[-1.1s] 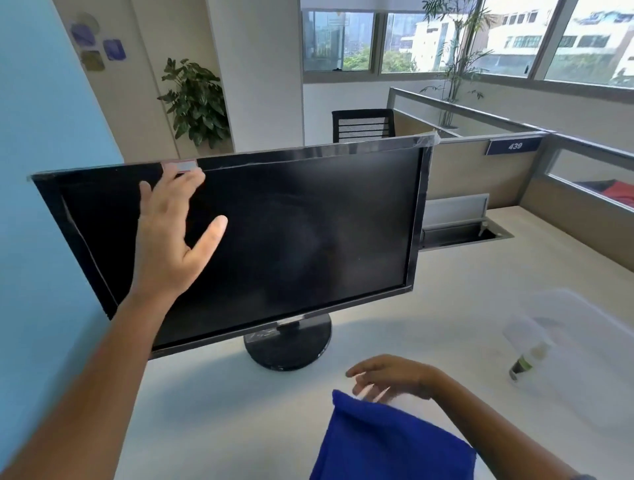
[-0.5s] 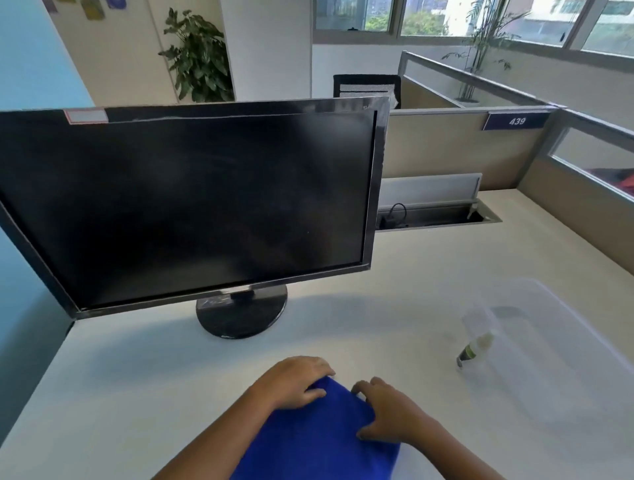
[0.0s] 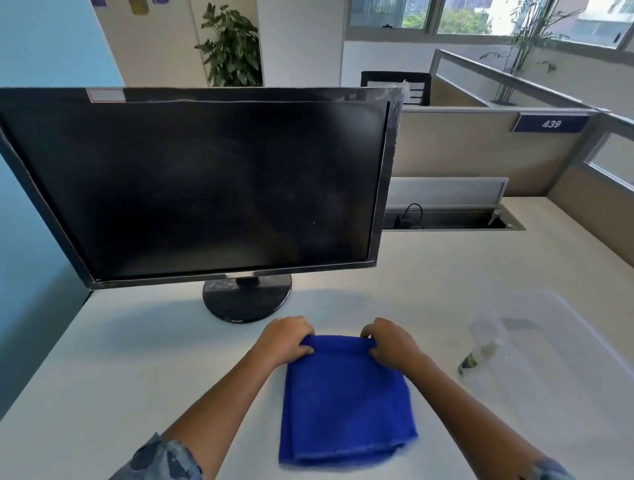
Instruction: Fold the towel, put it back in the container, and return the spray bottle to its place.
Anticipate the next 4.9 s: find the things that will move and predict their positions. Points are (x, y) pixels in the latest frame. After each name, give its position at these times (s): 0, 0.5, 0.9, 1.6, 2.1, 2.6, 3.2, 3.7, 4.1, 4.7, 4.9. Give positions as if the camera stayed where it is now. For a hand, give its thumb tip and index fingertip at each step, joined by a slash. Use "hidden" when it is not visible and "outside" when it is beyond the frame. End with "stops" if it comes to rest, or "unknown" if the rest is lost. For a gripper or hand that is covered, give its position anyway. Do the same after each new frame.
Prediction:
blue towel: (345, 401) (347, 369) (350, 384) (350, 382) (356, 385) (353, 386) (360, 408) (530, 395) outside (582, 393) (581, 394)
left hand: (314, 341)/(314, 331) (314, 342)/(320, 329) (322, 408)/(340, 375) (343, 373)/(334, 347) (339, 386)/(329, 361) (338, 384)/(329, 360) (336, 397)/(324, 377) (392, 380)/(392, 365) (365, 394)/(365, 394) (361, 396)/(363, 399) (360, 396)/(363, 399)
right hand: (374, 340)/(362, 333) (383, 329)/(371, 321) (394, 420)/(376, 393) (340, 380)/(339, 356) (387, 352)/(396, 325) (363, 346)/(360, 328) (380, 403)/(381, 381) (572, 384)/(562, 357) outside (585, 364)/(576, 357) (578, 357)/(566, 327)

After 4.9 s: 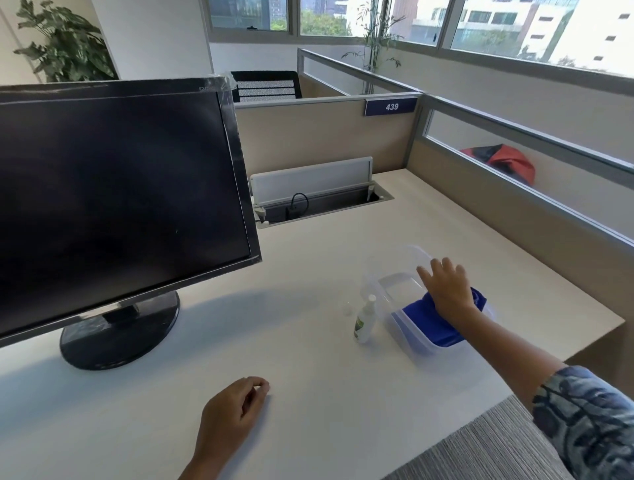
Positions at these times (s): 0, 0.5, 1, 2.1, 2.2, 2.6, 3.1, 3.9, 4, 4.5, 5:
small white spray bottle: (365, 320) (365, 320) (365, 320) (365, 320) (365, 320) (365, 320) (365, 318) (365, 317) (365, 316) (413, 246) (403, 272)
small clear bottle cap: (349, 311) (349, 311) hidden (381, 276) (378, 285) (372, 296) (370, 307) (371, 302) (370, 300) (433, 230) (414, 255)
left hand: (265, 392)/(268, 394) (266, 387)/(268, 391) (260, 388)/(261, 385) (265, 386)/(267, 385) (274, 379)/(275, 376) (361, 324)/(347, 291) (371, 312)/(372, 305) (357, 316)/(354, 303) (337, 324)/(330, 306) (288, 358)/(286, 341) (288, 356)/(285, 340)
right hand: (436, 291)/(425, 269) (395, 254)/(394, 247) (323, 303)/(322, 287) (368, 283)/(372, 273) (368, 290)/(371, 280) (367, 300)/(368, 285) (365, 311)/(368, 302) (359, 308)/(369, 293) (357, 315)/(369, 290) (397, 252)/(427, 226) (393, 277)/(413, 254)

